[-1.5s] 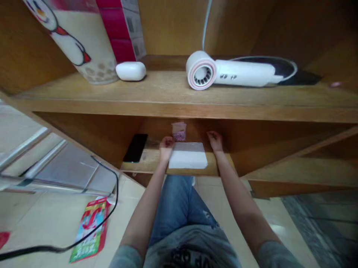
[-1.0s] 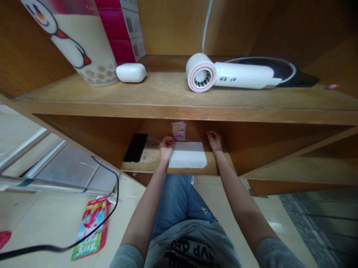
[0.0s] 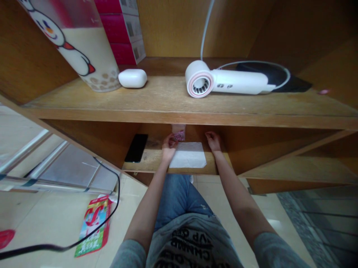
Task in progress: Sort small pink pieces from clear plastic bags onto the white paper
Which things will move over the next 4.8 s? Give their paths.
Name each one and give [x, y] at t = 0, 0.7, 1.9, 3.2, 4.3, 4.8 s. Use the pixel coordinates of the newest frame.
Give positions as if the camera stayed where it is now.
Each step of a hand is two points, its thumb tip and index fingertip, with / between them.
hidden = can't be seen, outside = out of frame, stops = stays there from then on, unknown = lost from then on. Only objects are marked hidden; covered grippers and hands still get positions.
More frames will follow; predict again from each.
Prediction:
small clear zip bag: [178, 133] [178, 135] [178, 135] [177, 141] stops
left hand: [177, 142]/[173, 134] [181, 143]/[175, 132] [179, 143]/[175, 134] [171, 140]/[168, 137] [175, 142]/[172, 139] [179, 144]/[177, 141]
right hand: [206, 133]/[205, 135] [206, 133]/[206, 134] [206, 133]/[205, 134] [188, 136]/[185, 139] [187, 137]/[187, 139] [177, 140]/[177, 142]

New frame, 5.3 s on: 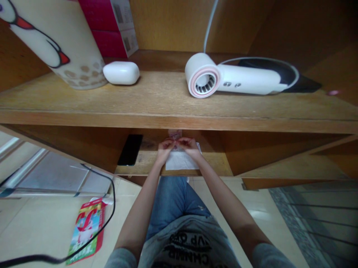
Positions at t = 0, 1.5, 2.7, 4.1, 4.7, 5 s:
small clear zip bag: [176, 141] [183, 155] [182, 152] [185, 148] stops
left hand: [176, 142]/[176, 145] [181, 150]/[180, 153] [180, 151]/[176, 141] [187, 159]/[186, 148] [186, 152]/[184, 144] [180, 150]/[180, 144]

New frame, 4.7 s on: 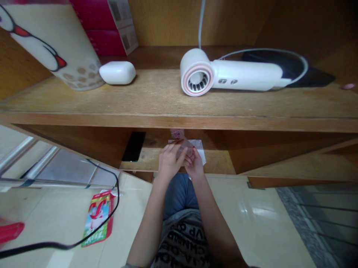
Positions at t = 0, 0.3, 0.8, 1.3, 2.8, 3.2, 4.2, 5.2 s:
small clear zip bag: [186, 145] [182, 144] [167, 137] [154, 144] stops
left hand: [186, 150]/[185, 142] [180, 148]/[180, 142] [165, 146]/[165, 141] [154, 148]/[152, 146] [166, 145]/[165, 137] [175, 137]/[174, 132] unknown
right hand: [193, 147]/[189, 150] [191, 146]/[189, 150] [193, 140]/[192, 147] [180, 146]/[181, 149] [180, 146]/[181, 147] [180, 146]/[181, 147] [188, 136]/[185, 142] [189, 138]/[190, 140]

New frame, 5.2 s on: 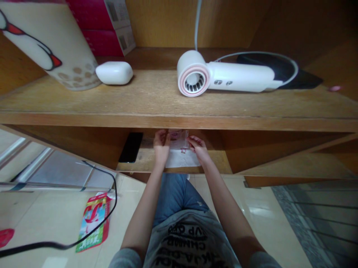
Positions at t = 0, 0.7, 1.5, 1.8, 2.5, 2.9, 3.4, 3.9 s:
small clear zip bag: [178, 139] [180, 142] [182, 145] [182, 145] [182, 145] [184, 145] [181, 144] [179, 142]
left hand: [169, 135]/[167, 133] [181, 142]/[182, 144] [181, 145]/[183, 145] [181, 147]/[184, 147] [181, 146]/[183, 147] [179, 146]/[179, 146] [174, 144]/[174, 144] [173, 143]/[173, 143]
right hand: [187, 139]/[187, 140] [185, 144]/[183, 145] [186, 147]/[183, 145] [185, 148]/[183, 147] [187, 145]/[186, 148] [191, 144]/[189, 143] stops

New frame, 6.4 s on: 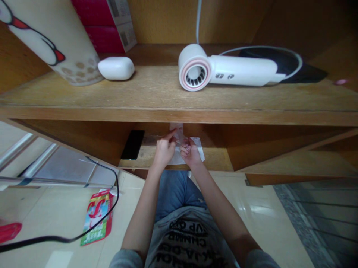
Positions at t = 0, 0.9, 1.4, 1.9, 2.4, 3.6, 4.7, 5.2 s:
small clear zip bag: [178, 136] [156, 136] [156, 139] [157, 139] [158, 139] [157, 140] stops
left hand: [175, 141]/[178, 130] [150, 133]/[147, 130] [149, 138]/[146, 134] [153, 139]/[150, 134] [154, 139]/[152, 134] [164, 140]/[161, 134] [164, 139]/[160, 132] [174, 137]/[176, 135]
right hand: [187, 138]/[187, 142] [180, 135]/[182, 142] [179, 141]/[180, 143] [180, 141]/[180, 143] [180, 141]/[180, 142] [182, 136]/[182, 141] [182, 130]/[182, 129] [179, 138]/[177, 134]

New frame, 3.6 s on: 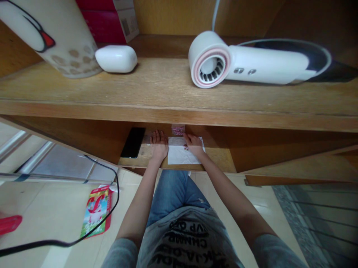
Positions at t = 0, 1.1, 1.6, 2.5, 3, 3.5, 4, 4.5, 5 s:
small clear zip bag: [178, 130] [178, 130] [179, 135] [191, 145] [189, 145] [190, 145] [189, 146] stops
left hand: [166, 139]/[163, 132] [166, 137]/[161, 130] [176, 137]/[178, 134] [184, 143]/[183, 143] [188, 147]/[189, 147] [189, 149]/[189, 151] [190, 151]/[191, 153] [187, 152]/[190, 152] [186, 154]/[189, 155]
right hand: [184, 135]/[184, 140] [185, 129]/[184, 128] [182, 137]/[180, 133] [193, 147]/[191, 146] [189, 150]/[188, 148] [190, 152]/[188, 152] stops

